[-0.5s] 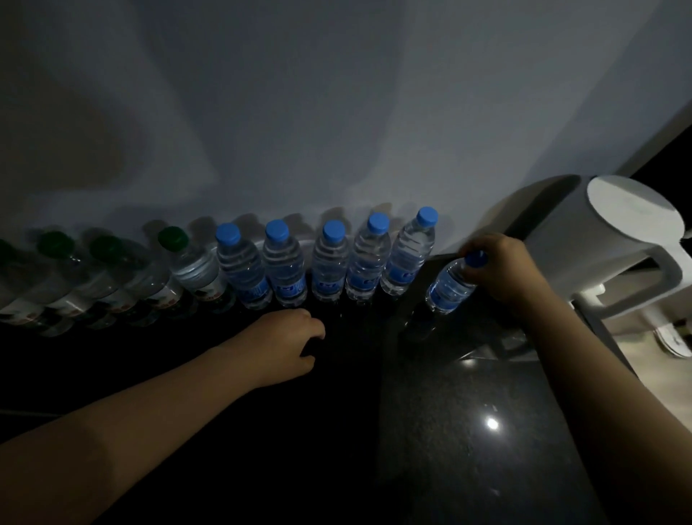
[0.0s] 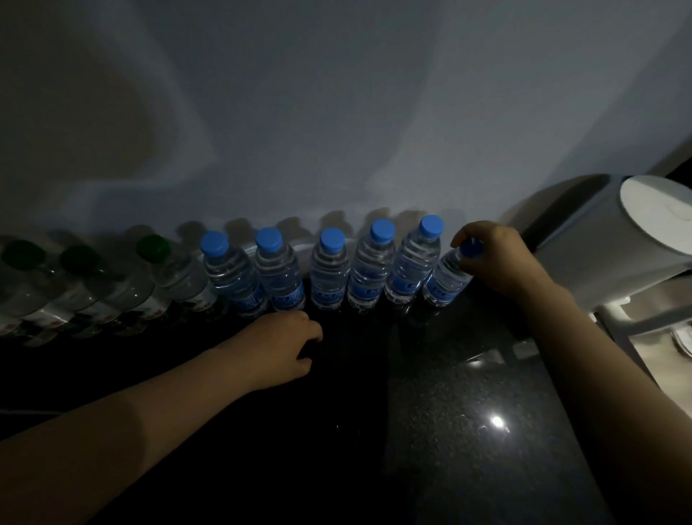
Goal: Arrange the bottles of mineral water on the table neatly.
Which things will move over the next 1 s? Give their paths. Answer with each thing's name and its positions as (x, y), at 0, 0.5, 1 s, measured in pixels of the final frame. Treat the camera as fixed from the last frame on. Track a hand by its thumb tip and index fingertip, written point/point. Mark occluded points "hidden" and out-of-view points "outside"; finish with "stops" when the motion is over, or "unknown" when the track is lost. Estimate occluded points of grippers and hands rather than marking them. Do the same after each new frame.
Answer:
right hand: (461, 259)/(454, 246) (454, 259)/(448, 244) (455, 256)/(450, 222)

